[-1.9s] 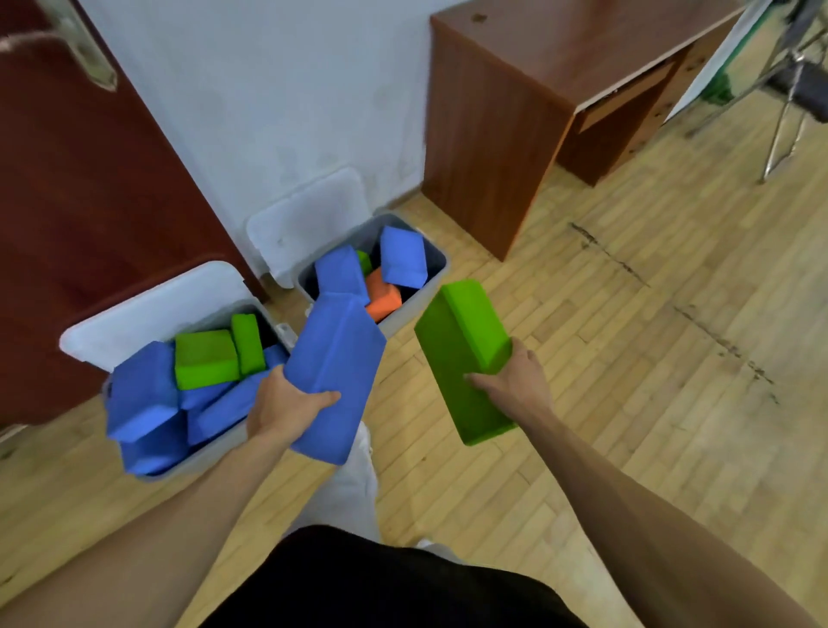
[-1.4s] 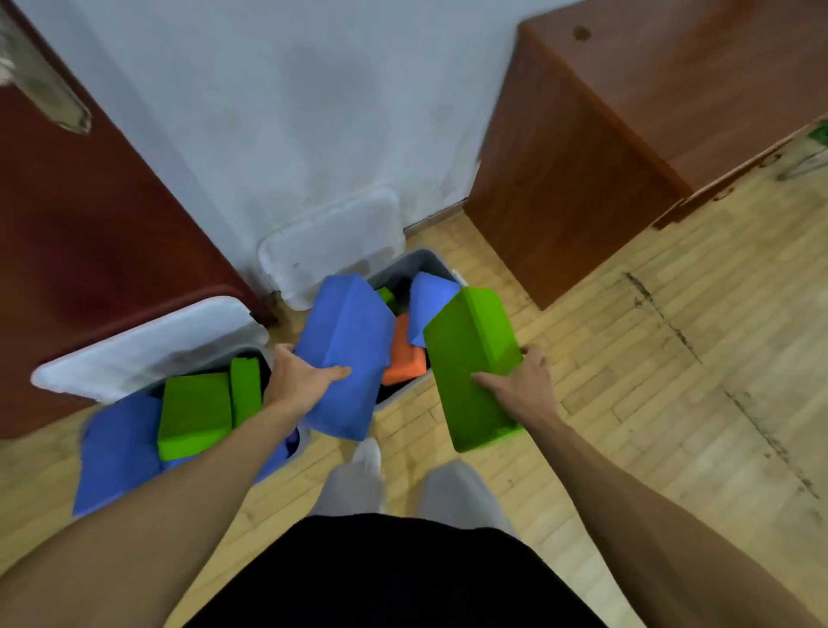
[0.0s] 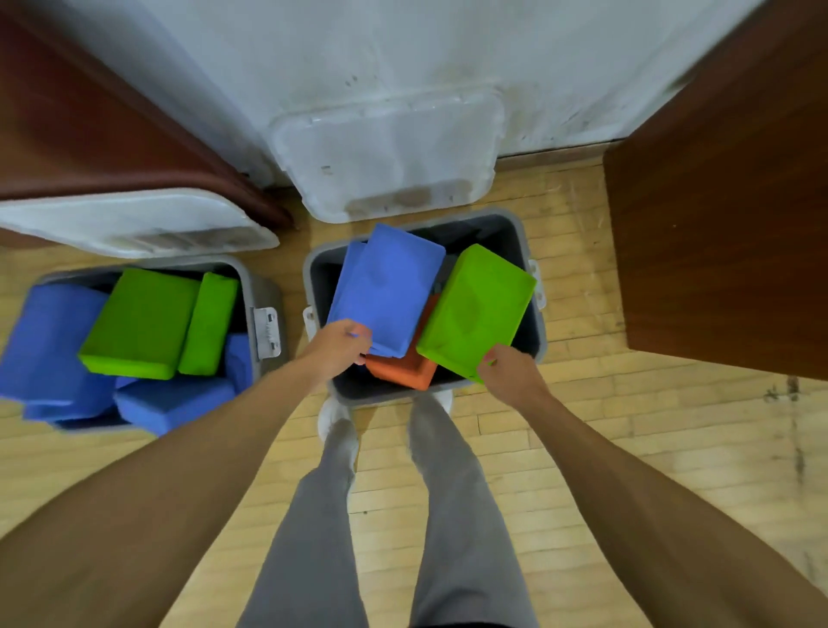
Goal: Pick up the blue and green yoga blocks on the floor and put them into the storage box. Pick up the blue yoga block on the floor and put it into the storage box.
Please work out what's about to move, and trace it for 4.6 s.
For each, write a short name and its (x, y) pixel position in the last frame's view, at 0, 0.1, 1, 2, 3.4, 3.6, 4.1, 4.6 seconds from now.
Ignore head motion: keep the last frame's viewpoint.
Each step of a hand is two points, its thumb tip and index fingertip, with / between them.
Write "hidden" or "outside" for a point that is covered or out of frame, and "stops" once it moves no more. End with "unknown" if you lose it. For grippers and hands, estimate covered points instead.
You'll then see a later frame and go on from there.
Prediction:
left hand: (368, 340)/(371, 338) (352, 355)/(358, 357) outside outside outside outside outside outside
right hand: (488, 365)/(489, 366) (489, 382)/(490, 392) outside outside outside outside outside outside

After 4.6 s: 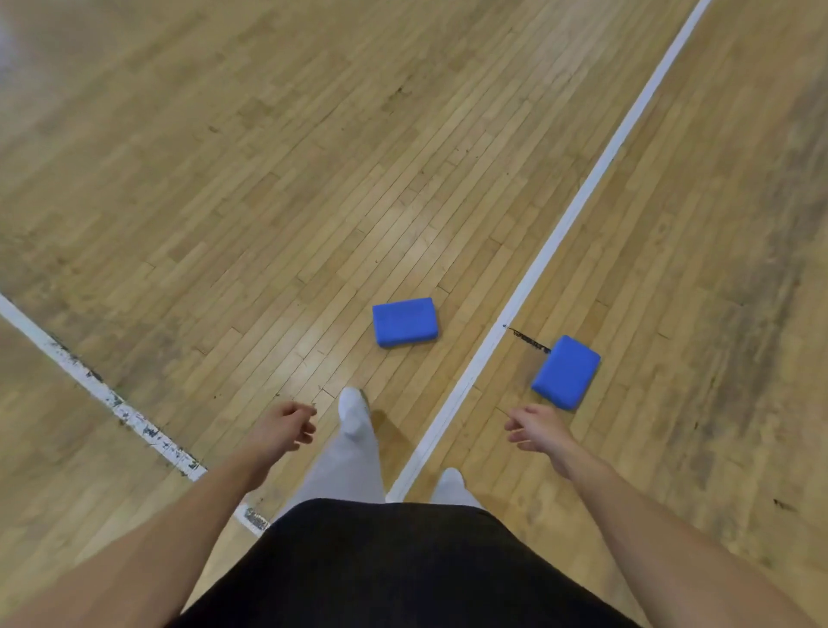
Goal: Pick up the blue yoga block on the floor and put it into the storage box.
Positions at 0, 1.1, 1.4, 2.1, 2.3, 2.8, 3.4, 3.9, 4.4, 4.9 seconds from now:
blue yoga block: (405, 321) (404, 321) (436, 336) (513, 333) (517, 334) (512, 331) (445, 289) (479, 249) (595, 502) outside
blue yoga block: (565, 372) (565, 372) (565, 372) (568, 372) (567, 374) (547, 361) (512, 342) (595, 322) outside outside
left hand: (304, 413)/(316, 416) (409, 314)/(400, 303) (434, 324)/(425, 318) (514, 344)/(515, 319) (514, 347)/(516, 323) (515, 341)/(510, 319) (457, 298)/(441, 272) (489, 256)/(468, 218) (582, 540)/(628, 455) unknown
right hand: (512, 414)/(507, 418) (425, 325)/(430, 333) (460, 323)/(463, 327) (550, 367)/(566, 370) (559, 380)/(582, 405) (527, 365)/(532, 376) (510, 347)/(541, 359) (570, 342)/(630, 356) outside outside

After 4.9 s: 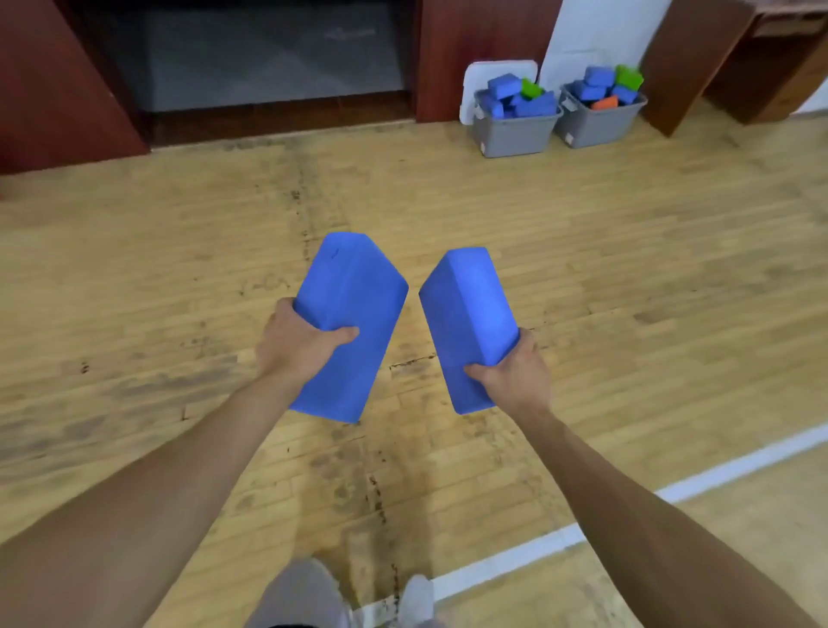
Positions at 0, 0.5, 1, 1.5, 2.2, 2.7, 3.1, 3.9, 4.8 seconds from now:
blue yoga block: (347, 324) (417, 222) (494, 131) (544, 59) (587, 32) (625, 6) (611, 15) (603, 67) (602, 66)
blue yoga block: (468, 328) (504, 214) (570, 130) (603, 63) (638, 35) (662, 14) (653, 13) (631, 62) (634, 63)
left hand: (357, 325)/(306, 305) (427, 206)/(394, 199) (506, 114)/(483, 109) (555, 43)/(535, 42) (598, 18)/(581, 16) outside outside/(607, 3) (602, 51)/(596, 57) (612, 32)/(611, 37)
right hand: (467, 366)/(511, 338) (501, 224)/(539, 211) (564, 133)/(595, 133) (600, 64)/(625, 65) (635, 33)/(654, 38) (664, 11)/(680, 14) (654, 9)/(666, 15) (641, 59)/(640, 66) (636, 36)/(635, 41)

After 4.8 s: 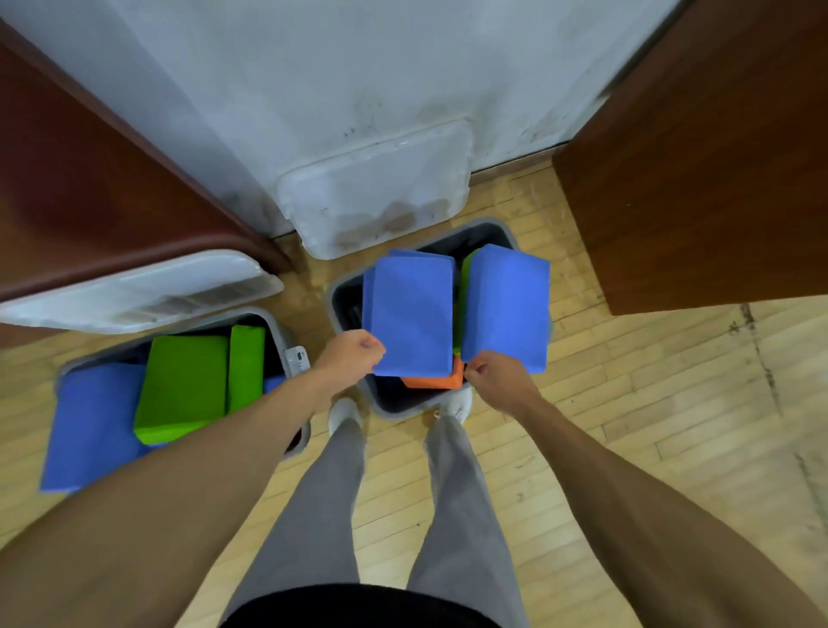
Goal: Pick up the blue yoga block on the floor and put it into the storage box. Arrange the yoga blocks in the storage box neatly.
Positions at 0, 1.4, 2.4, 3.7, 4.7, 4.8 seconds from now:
blue yoga block: (220, 465) (220, 465) (217, 453) (136, 490) (212, 441) (213, 446)
green yoga block: (181, 386) (181, 386) (181, 386) (217, 402) (225, 406) (214, 419)
left hand: (379, 348)/(379, 356) outside (218, 470)/(189, 438) (70, 513)/(90, 482) (167, 434)/(172, 402) (158, 438)/(173, 408)
right hand: (470, 370)/(468, 374) outside (222, 479)/(224, 427) (205, 443)/(202, 408) (242, 431)/(234, 421) (217, 441)/(222, 431)

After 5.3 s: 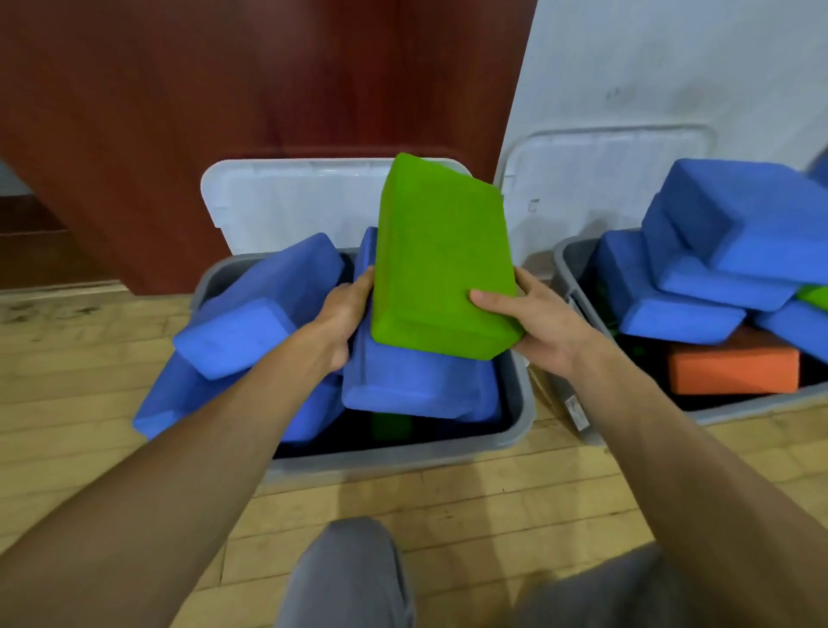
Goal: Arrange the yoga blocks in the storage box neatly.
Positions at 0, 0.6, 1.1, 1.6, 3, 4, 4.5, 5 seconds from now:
blue yoga block: (408, 369) (503, 319) (563, 356) (547, 351) stops
green yoga block: (442, 259) (532, 215) (552, 272) (575, 262) stops
blue yoga block: (259, 306) (259, 306) (259, 306) (259, 306) (198, 265) (206, 313) (238, 325) (168, 331)
blue yoga block: (387, 336) (387, 336) (387, 336) (387, 336) (327, 310) (249, 237) (248, 246) (139, 240)
left hand: (381, 260)/(382, 287) (467, 192)/(488, 222) (509, 276)/(528, 286) (464, 255)/(482, 242) (201, 255)/(171, 267) (155, 268)/(194, 271) (153, 275)/(172, 286) (107, 285)/(90, 245)
right hand: (472, 296)/(470, 265) (593, 280)/(587, 243) (611, 294)/(617, 277) (565, 268)/(564, 240) (330, 341)/(347, 291) (309, 210)/(373, 190) (311, 216)/(285, 229) (225, 186)/(201, 236)

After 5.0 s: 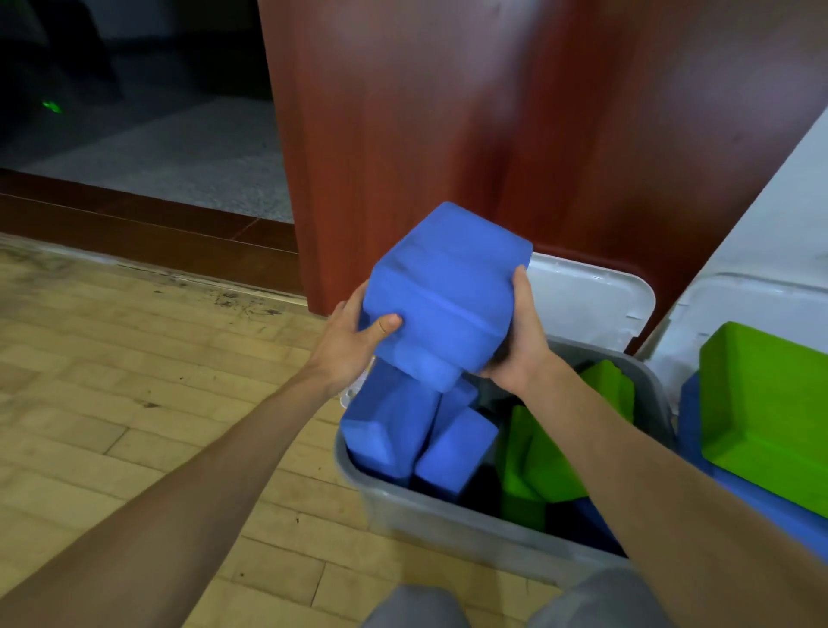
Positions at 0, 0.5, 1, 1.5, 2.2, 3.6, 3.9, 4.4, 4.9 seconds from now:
blue yoga block: (417, 356) (426, 310) (422, 316) (445, 305) (449, 328) (428, 330) stops
blue yoga block: (449, 285) (454, 249) (436, 252) (438, 253) (457, 276) (425, 282) stops
blue yoga block: (388, 421) (388, 421) (388, 421) (386, 408) (425, 418) (424, 411) (424, 411) (434, 395) (448, 389)
left hand: (404, 309)/(388, 276) (383, 254)/(382, 257) (400, 250)/(383, 249) (400, 262)/(389, 259) (409, 270)/(391, 265) (370, 273)/(355, 287) (390, 303)/(373, 287) (444, 472)/(412, 402) (461, 421)/(428, 368)
right hand: (514, 262)/(462, 290) (467, 250)/(466, 259) (431, 262)/(444, 276) (380, 362)/(419, 368) (479, 375)/(504, 361) (479, 277)/(487, 291) (483, 309)/(513, 319) (504, 443)/(519, 454) (443, 436)/(486, 415)

